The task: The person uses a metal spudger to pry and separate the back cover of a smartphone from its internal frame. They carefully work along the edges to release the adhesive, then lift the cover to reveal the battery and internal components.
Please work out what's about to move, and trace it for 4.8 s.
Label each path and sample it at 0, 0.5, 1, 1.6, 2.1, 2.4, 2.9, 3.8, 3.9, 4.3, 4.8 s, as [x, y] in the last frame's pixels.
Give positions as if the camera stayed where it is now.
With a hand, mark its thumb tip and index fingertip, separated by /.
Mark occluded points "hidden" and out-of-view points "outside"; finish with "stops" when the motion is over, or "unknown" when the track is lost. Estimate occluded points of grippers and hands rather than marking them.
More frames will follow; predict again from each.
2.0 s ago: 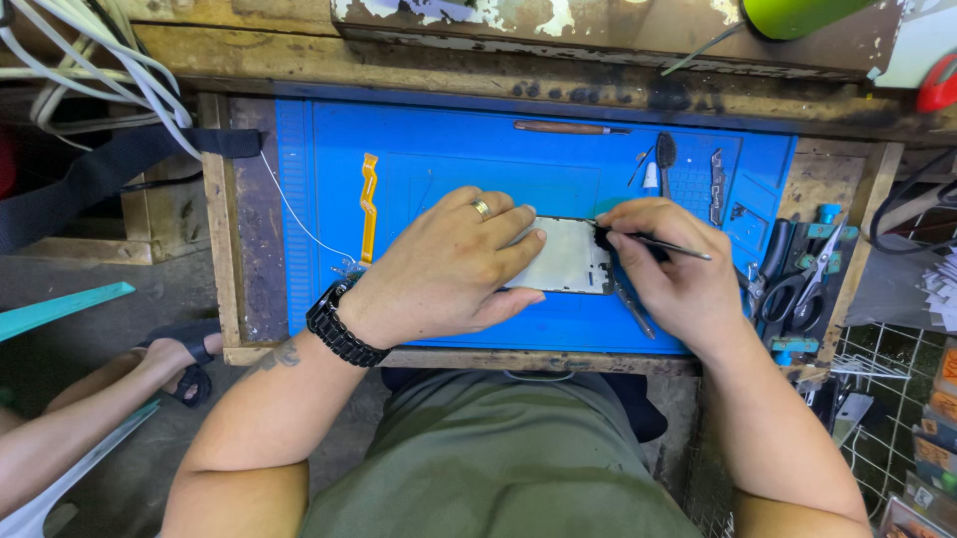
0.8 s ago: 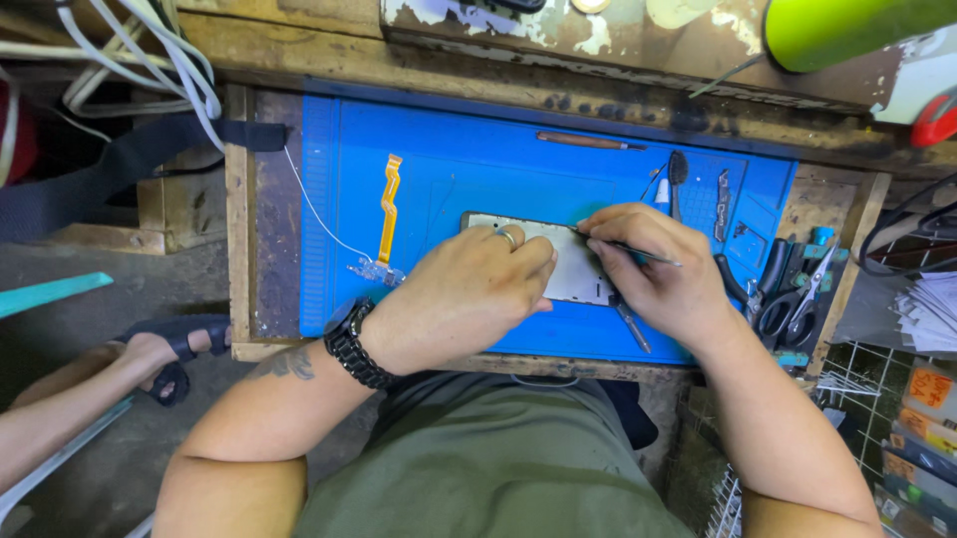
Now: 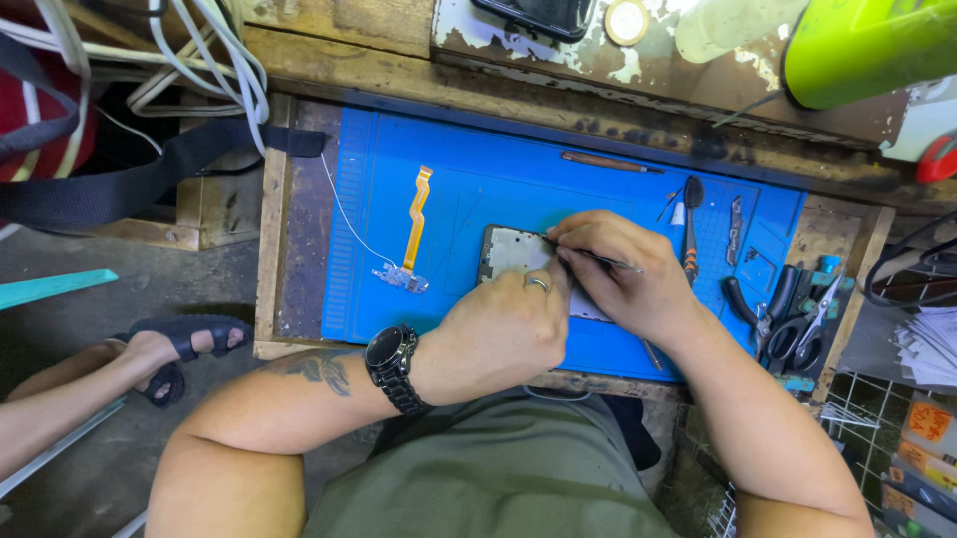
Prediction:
dark metal tweezers: [592, 254] [579, 252] [655, 273] [619, 265] [561, 247] [550, 244] [639, 266] [682, 275] [682, 275] [687, 276] [678, 273]
left hand: [530, 328]/[542, 281] [535, 329]/[536, 292] [530, 325]/[552, 262] [528, 327]/[552, 261] [534, 329]/[531, 307] [532, 329]/[527, 311] [535, 326]/[556, 267] stops
right hand: [566, 255]/[568, 244] [550, 252]/[550, 243] [622, 269]/[623, 261] [588, 261]/[587, 255] [531, 247]/[528, 236] [521, 249]/[520, 238] [607, 265]/[607, 256] [649, 271]/[652, 266] [646, 271]/[651, 266] [653, 272]/[656, 266] [645, 269]/[650, 263]

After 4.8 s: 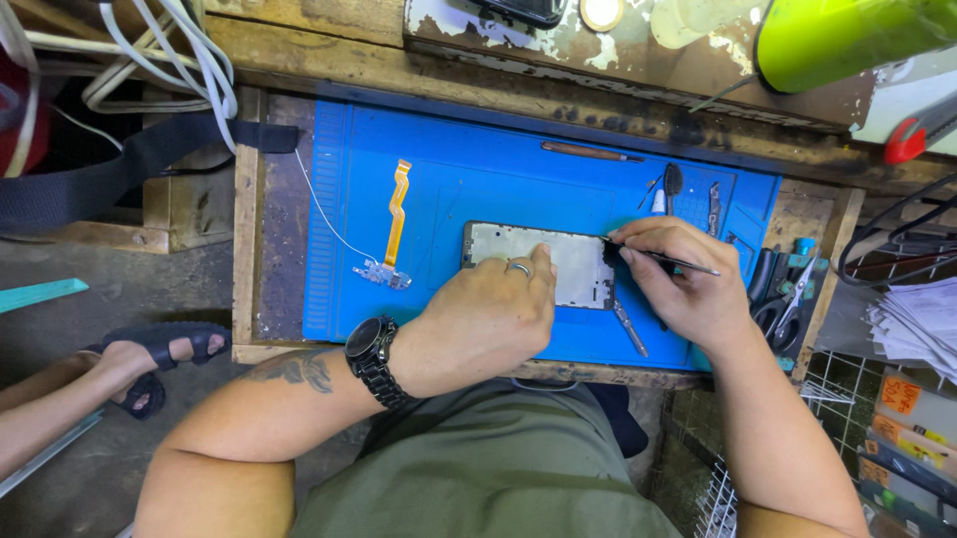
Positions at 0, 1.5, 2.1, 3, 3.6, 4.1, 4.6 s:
smartphone frame with silver plate: [540, 265] [549, 268] [542, 287] stops
dark metal tweezers: [661, 257] [659, 237] [647, 241] [627, 248] stops
left hand: [517, 312]/[537, 261] [551, 320]/[544, 277] [557, 288]/[532, 280] [555, 261]/[538, 254] [499, 306]/[501, 298] [463, 429]/[459, 417] [323, 407]/[310, 390]
right hand: [628, 254]/[632, 248] [643, 244]/[656, 218] [583, 122]/[595, 26] [654, 433]/[651, 428] [611, 416]/[606, 404] [574, 375]/[582, 347] [481, 347]/[474, 316]

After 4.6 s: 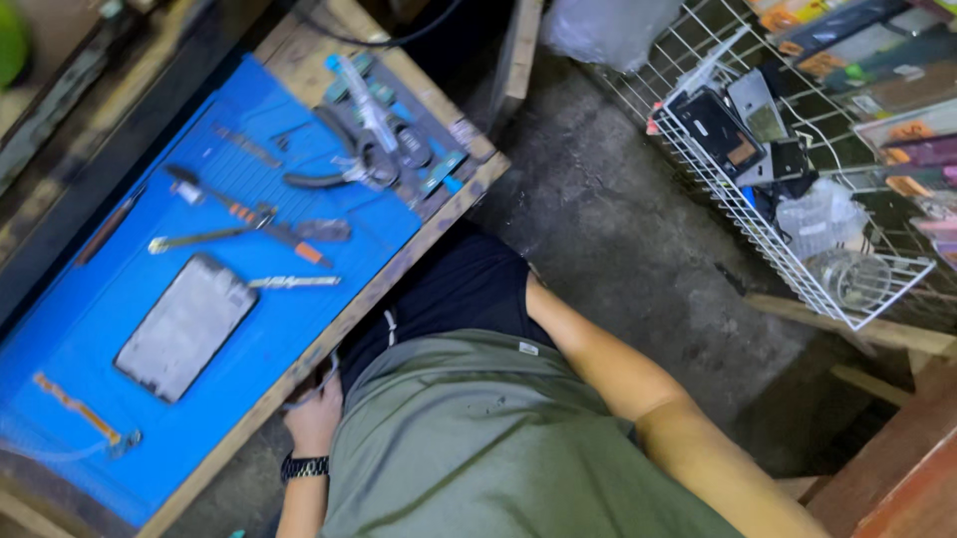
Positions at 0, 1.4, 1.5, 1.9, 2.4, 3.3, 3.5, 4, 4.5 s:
smartphone frame with silver plate: [185, 327] [185, 327] [185, 327] [185, 327] [467, 174] [486, 192] [487, 196] [482, 212] [480, 208]
silver precision knife: [293, 281] [293, 281] [293, 281] [293, 281] [552, 196] [585, 212] [586, 222] [561, 270] [570, 240]
left hand: [330, 366]/[319, 356] [349, 349]/[355, 351] [361, 349]/[364, 351] [386, 315]/[399, 289] [435, 190]/[446, 105] [430, 178]/[430, 104] [441, 194]/[444, 103] [444, 184]/[450, 101] [442, 179]/[444, 97]
right hand: [460, 283]/[447, 258] [530, 293]/[510, 284] [553, 305]/[532, 295] [630, 376]/[618, 357] [532, 188]/[522, 145] [530, 178]/[527, 149] [531, 174]/[532, 150] [521, 199]/[520, 178] [532, 189]/[521, 160]

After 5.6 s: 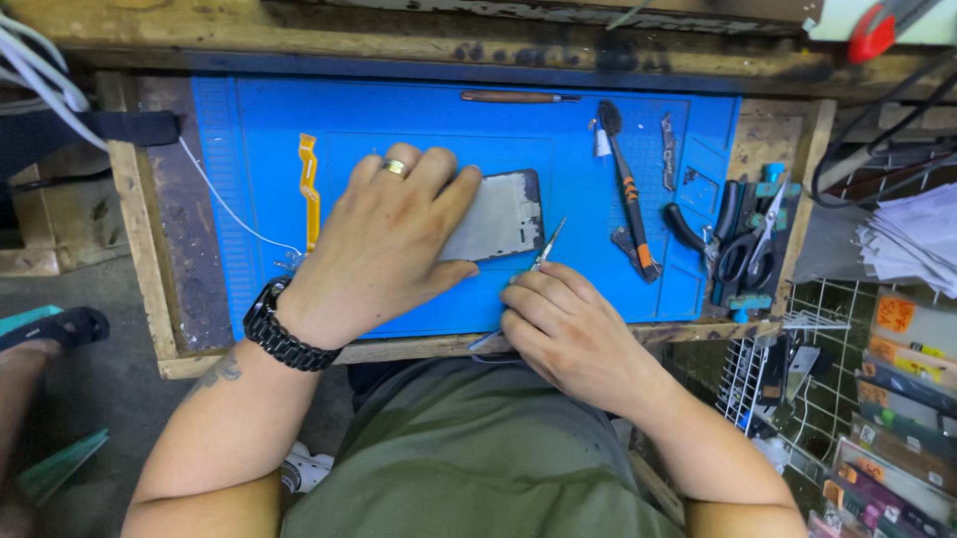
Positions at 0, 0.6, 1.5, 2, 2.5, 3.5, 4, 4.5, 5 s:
smartphone frame with silver plate: [473, 220] [477, 227] [474, 236] [473, 236] [472, 236] [469, 236] [467, 241] stops
dark metal tweezers: [501, 335] [647, 325] [588, 295] [590, 295] [587, 292] [580, 281] [569, 262] [568, 264] [568, 248]
silver precision knife: [540, 257] [548, 315] stops
left hand: [467, 275]/[475, 176] [474, 287]/[487, 178] [471, 292]/[482, 183] [471, 293]/[484, 181] [470, 292]/[484, 183] [466, 294]/[484, 190] stops
right hand: [522, 346]/[510, 318] [624, 304]/[635, 293] [569, 282]/[570, 273] [567, 283]/[566, 274] [563, 279]/[562, 272] [554, 264]/[552, 254] [544, 244]/[542, 230] [541, 241]/[542, 229] [542, 232]/[538, 220]

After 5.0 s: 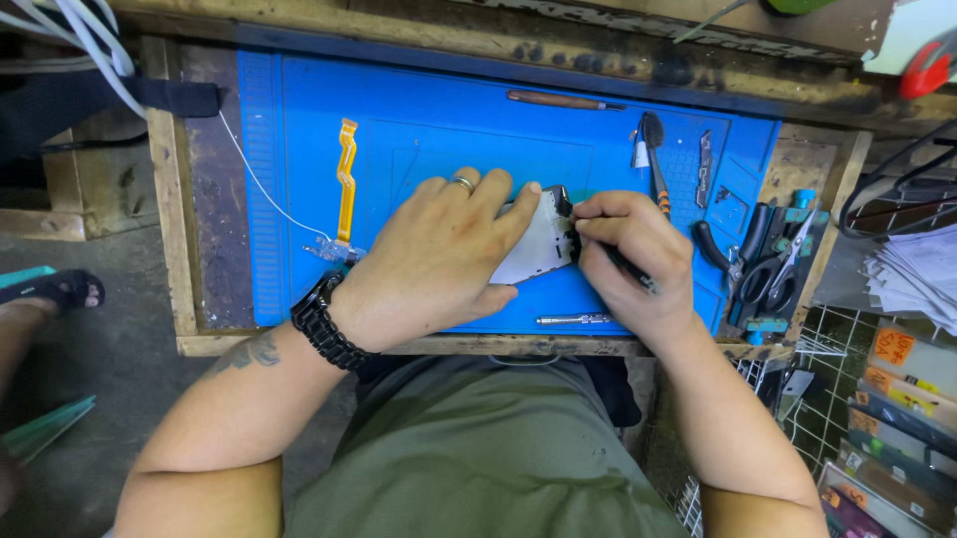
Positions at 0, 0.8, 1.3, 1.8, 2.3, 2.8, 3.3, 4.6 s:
smartphone frame with silver plate: [510, 241] [505, 233] [504, 229] [499, 227] [489, 227] [470, 222] [471, 231] [554, 250]
dark metal tweezers: [616, 256] [665, 252] [658, 236] [652, 228] [618, 217] [508, 188] [483, 170] [701, 303]
left hand: [502, 290]/[532, 188] [507, 285]/[516, 252] [510, 275]/[507, 250] [501, 280]/[501, 251] [488, 289]/[488, 254] [483, 299]/[476, 263] [479, 299]/[473, 267] [582, 236]/[584, 204]
right hand: [586, 237]/[586, 225] [630, 241]/[642, 229] [619, 227]/[642, 215] [618, 219]/[637, 209] [585, 209]/[602, 199] [483, 189]/[490, 173] [461, 180]/[461, 157] [662, 292]/[696, 283]

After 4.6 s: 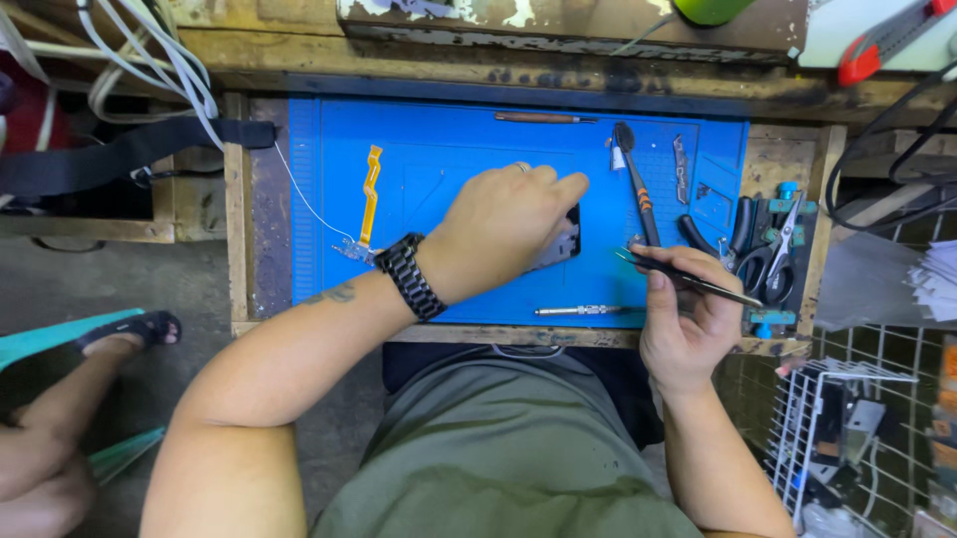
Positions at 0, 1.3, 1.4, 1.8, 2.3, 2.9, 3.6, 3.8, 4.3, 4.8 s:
smartphone frame with silver plate: [544, 239] [494, 263] [494, 266] [493, 268] [496, 268] stops
dark metal tweezers: [688, 278] [615, 308] [615, 308] [613, 301] [611, 293] [612, 292] [613, 290] [614, 291] [613, 297] [610, 300]
left hand: [568, 224]/[566, 196] [452, 276]/[416, 213] [453, 278]/[417, 216] [456, 286]/[415, 224] [464, 288]/[420, 221] [464, 288]/[418, 223] [470, 289]/[427, 227] stops
right hand: [652, 272]/[681, 259] [586, 303]/[605, 293] [587, 301]/[606, 292] [587, 295]/[604, 284] [585, 290]/[596, 279] stops

